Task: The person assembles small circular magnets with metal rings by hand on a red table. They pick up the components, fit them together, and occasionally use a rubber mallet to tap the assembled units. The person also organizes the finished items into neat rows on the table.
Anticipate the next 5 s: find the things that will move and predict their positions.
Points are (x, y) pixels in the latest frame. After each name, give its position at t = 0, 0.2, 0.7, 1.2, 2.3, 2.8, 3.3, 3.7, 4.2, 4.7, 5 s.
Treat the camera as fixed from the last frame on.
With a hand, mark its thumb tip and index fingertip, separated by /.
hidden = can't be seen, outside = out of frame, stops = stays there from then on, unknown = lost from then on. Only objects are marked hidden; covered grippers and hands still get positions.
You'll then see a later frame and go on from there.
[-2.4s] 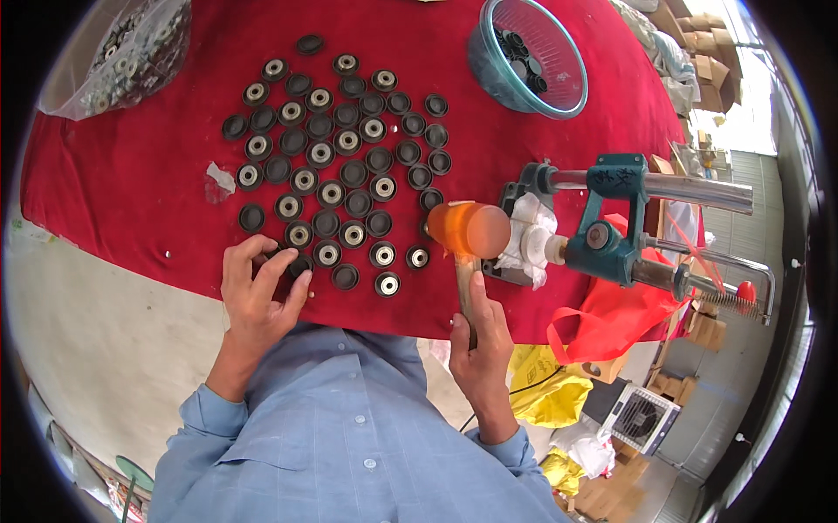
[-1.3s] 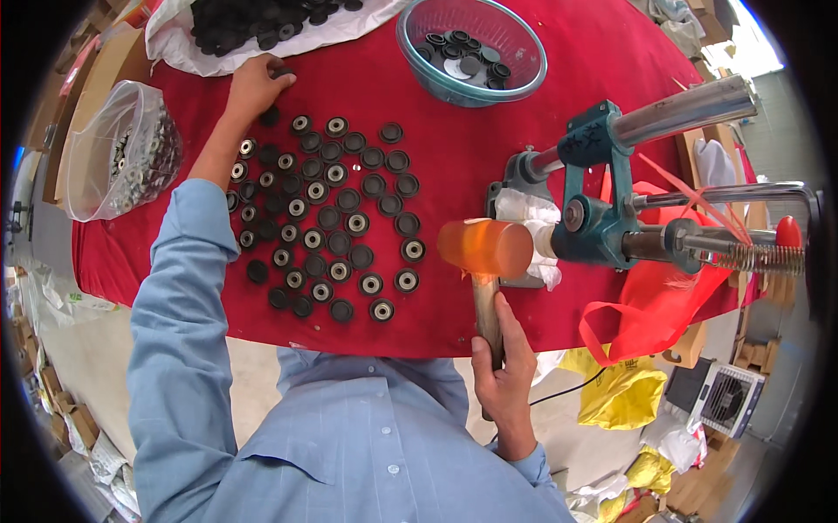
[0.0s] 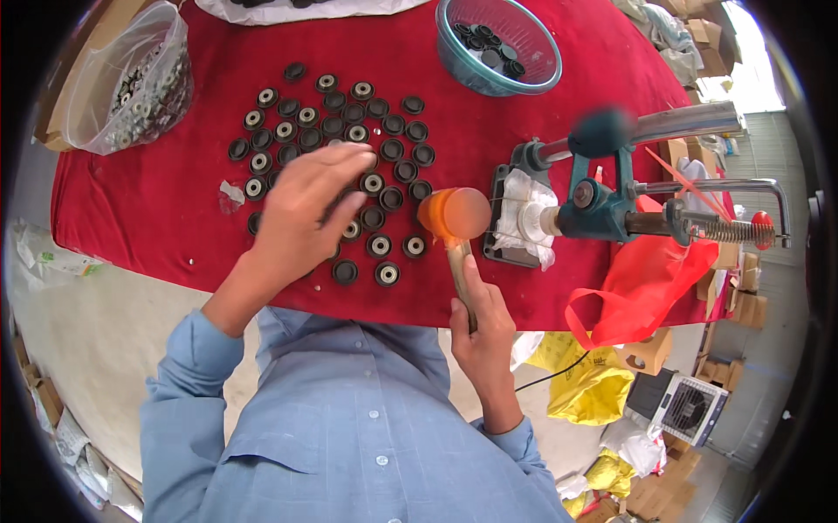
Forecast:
orange rubber mallet with wooden handle: (457, 241) (475, 263) (451, 270) (426, 312) (374, 291) (368, 247) (336, 207) (318, 229) (376, 153) (431, 147) (410, 196)
left hand: (353, 201)/(369, 159) (304, 270)/(262, 207) (324, 281)/(272, 222) (333, 291)/(282, 225) (302, 297)/(245, 235) (348, 309)/(265, 231) (348, 294)/(270, 218) (341, 292)/(260, 220) stops
right hand: (455, 305)/(468, 257) (465, 324)/(487, 280) (452, 322)/(460, 280) (434, 362)/(435, 323) (395, 341)/(384, 305) (380, 305)/(372, 256) (364, 263)/(356, 212) (360, 287)/(338, 225) (395, 215)/(394, 157) (437, 210)/(445, 156) (422, 248)/(432, 201)

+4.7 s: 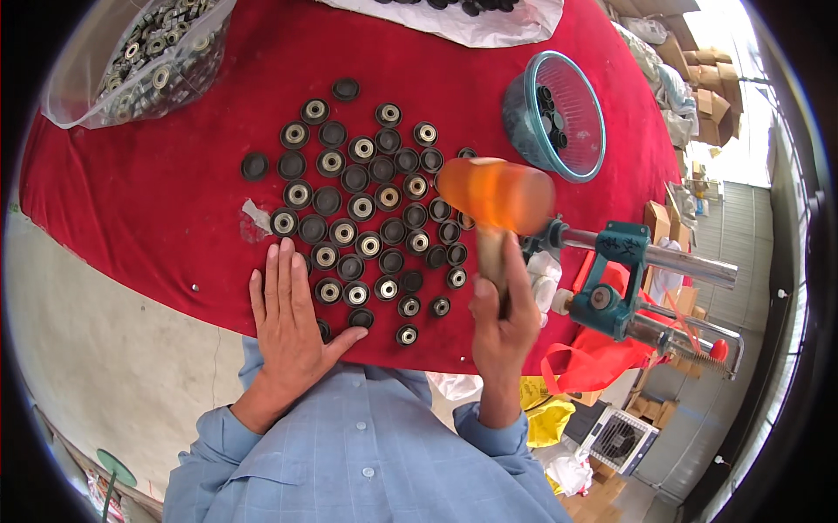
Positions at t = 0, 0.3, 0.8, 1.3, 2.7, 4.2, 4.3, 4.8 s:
orange rubber mallet with wooden handle: (492, 225) (458, 263) (469, 158) (453, 150) (359, 215) (94, 196) stops
black round cap: (456, 254) (456, 254) (456, 254) (456, 254) (456, 254) (456, 254) (456, 254) (475, 291)
right hand: (480, 284)/(502, 237) (458, 314)/(476, 272) (474, 209)/(497, 165) (451, 221)/(462, 163) (379, 276)/(392, 221) (429, 253)/(427, 229) (485, 263)/(493, 246) (465, 289)/(477, 280)

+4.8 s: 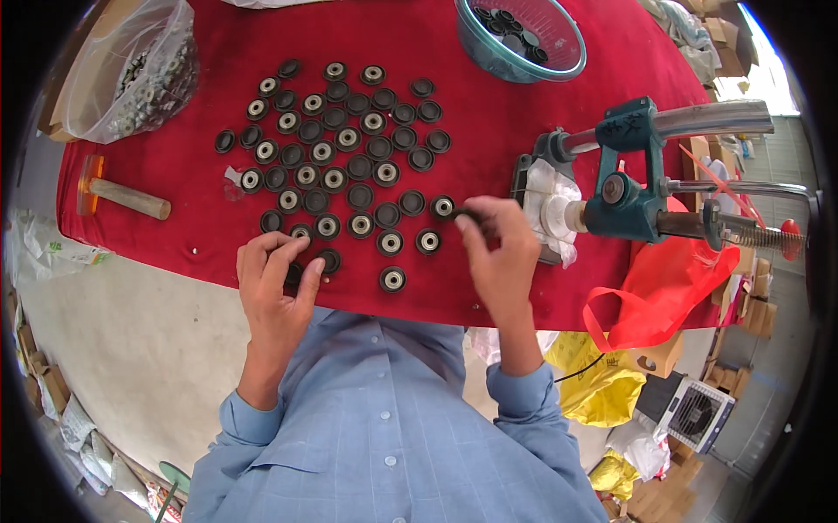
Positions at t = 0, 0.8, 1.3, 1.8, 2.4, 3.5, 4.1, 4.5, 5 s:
black round cap: (467, 218) (431, 243) (427, 236) stops
black round cap: (411, 203) (411, 203) (411, 203) (411, 203) (412, 208) (447, 203) (445, 209) stops
black round cap: (327, 261) (296, 272) (294, 263) (295, 269) (323, 254) (342, 262) (337, 267) (334, 270) (326, 278)
left hand: (316, 263)/(302, 240) (305, 283)/(292, 260) (307, 274)/(300, 251) (308, 276)/(301, 253) (325, 270)/(322, 259) (348, 277)/(352, 261) (345, 278)/(348, 266) (340, 278)/(346, 263) (325, 296)/(344, 272)
right hand: (462, 222)/(471, 208) (437, 275)/(433, 254) (428, 267)/(427, 242) (437, 257)/(431, 230) (413, 208)/(417, 184) (455, 214)/(460, 204) (453, 232)/(450, 220) (453, 240)/(445, 217) (444, 238)/(441, 220)

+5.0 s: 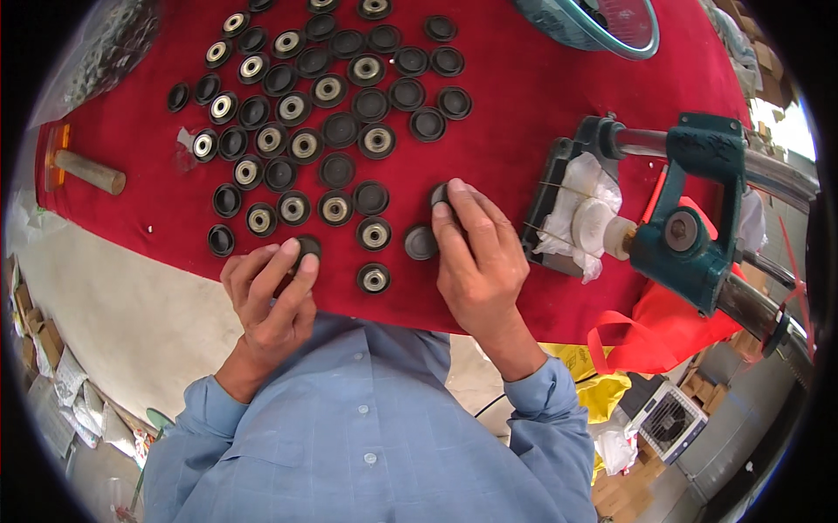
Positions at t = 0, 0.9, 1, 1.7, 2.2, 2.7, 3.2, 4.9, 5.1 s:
black round cap: (443, 197) (448, 191) (465, 183) (474, 160) stops
black cap with metal ring insert: (443, 201) (448, 196) (466, 187) (472, 163) stops
black round cap: (371, 197) (371, 197) (371, 197) (375, 194) (409, 219) (414, 245) (386, 235) (374, 236) (374, 236)
black round cap: (304, 250) (308, 251) (309, 250) (282, 242) (304, 262) (258, 225) stops
black round cap: (284, 285) (284, 285) (284, 285) (284, 285) (284, 285) (284, 285) (284, 285) (391, 288) (375, 279)
black round cap: (220, 239) (220, 239) (220, 239) (220, 239) (220, 239) (220, 239) (220, 239) (198, 243) (222, 248)
left hand: (295, 282)/(316, 260) (309, 269)/(311, 261) (310, 270)/(313, 261) (279, 255)/(264, 229) (307, 269)/(309, 254) (267, 241)/(263, 227) (266, 236)/(265, 224) (202, 242)/(192, 222) (232, 252)/(219, 230)
right hand: (444, 227)/(444, 205) (443, 207)/(448, 188) (459, 195)/(468, 177) (376, 212)/(381, 174) (401, 224)/(403, 199) (407, 249)/(410, 226) (397, 255)/(383, 231) (401, 286)/(404, 267) (386, 287)/(383, 274)

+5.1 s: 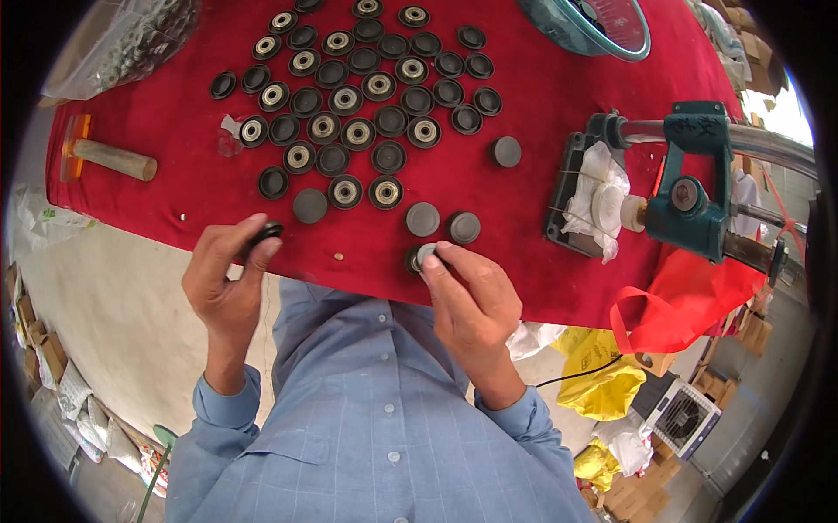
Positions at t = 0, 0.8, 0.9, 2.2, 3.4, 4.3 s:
black round cap: (266, 234) (344, 189) (345, 189) (344, 197) stops
black round cap: (272, 183) (272, 183) (272, 183) (266, 191) (284, 149) (284, 167)
black round cap: (388, 157) (388, 157) (388, 157) (407, 168) (383, 201) (384, 204)
black round cap: (416, 101) (416, 101) (416, 101) (416, 101) (416, 101) (450, 96)
left hand: (271, 242)/(261, 218) (335, 213)/(349, 188) (336, 213)/(351, 188) (279, 195)/(268, 172) (295, 180)/(301, 154) (322, 170)/(318, 142)
right hand: (428, 271)/(429, 256) (428, 298)/(422, 263) (431, 293)/(428, 257) (399, 178)/(406, 147) (385, 261)/(382, 218) (453, 120)/(460, 93)

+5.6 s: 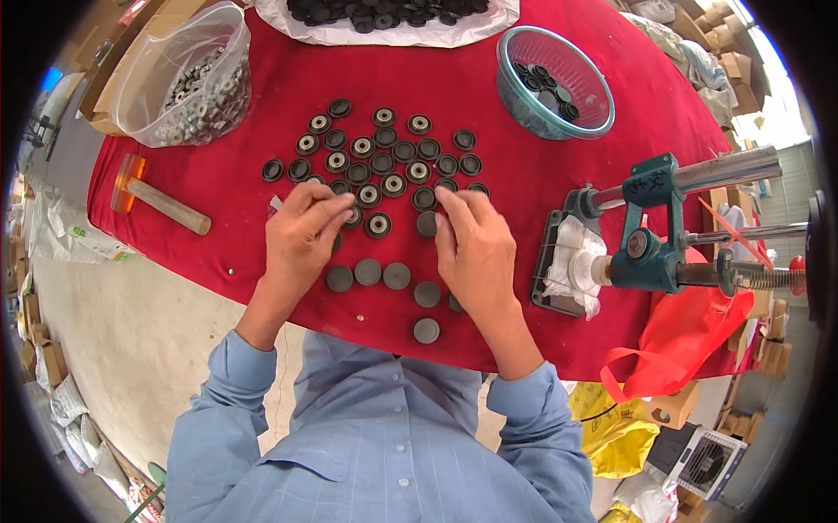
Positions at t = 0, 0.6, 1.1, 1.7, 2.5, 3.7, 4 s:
black round cap: (423, 199) (431, 202) (403, 199) (377, 226) stops
black round cap: (339, 188) (339, 188) (339, 188) (339, 188) (309, 189) (274, 197) (278, 194)
black round cap: (381, 162) (381, 162) (381, 162) (381, 162) (381, 162) (365, 188) (362, 192)
left hand: (342, 216)/(347, 198) (351, 253)/(357, 227) (352, 255)/(359, 227) (351, 254)/(357, 226) (322, 190)/(313, 170) (301, 223)/(305, 202) (296, 232)/(305, 205)
right hand: (437, 222)/(439, 196) (428, 205)/(438, 190) (403, 205)/(408, 187) (389, 257)/(380, 228) (381, 185)/(380, 160) (386, 200)/(379, 187) (393, 221)/(377, 201)

